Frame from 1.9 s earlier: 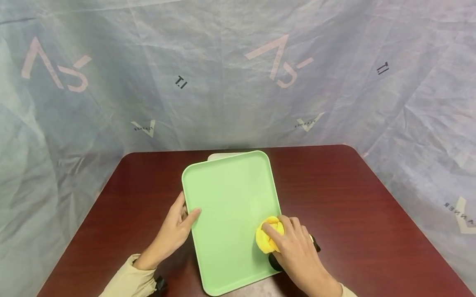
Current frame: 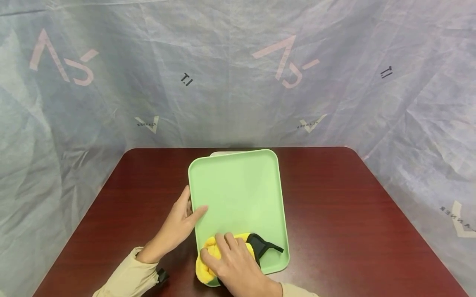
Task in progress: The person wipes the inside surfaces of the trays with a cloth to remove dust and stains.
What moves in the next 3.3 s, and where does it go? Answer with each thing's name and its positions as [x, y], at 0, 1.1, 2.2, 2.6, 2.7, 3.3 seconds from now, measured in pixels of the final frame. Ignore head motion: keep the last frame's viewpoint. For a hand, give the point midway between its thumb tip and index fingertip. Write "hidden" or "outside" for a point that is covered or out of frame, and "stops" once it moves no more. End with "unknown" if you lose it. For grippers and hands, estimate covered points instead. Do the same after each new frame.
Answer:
yellow and black cloth: [226, 257] [285, 246] [285, 258] [258, 269] [246, 273] [227, 276]
right hand: [211, 253] [276, 245] [276, 255] [245, 264] [234, 266] [211, 279]

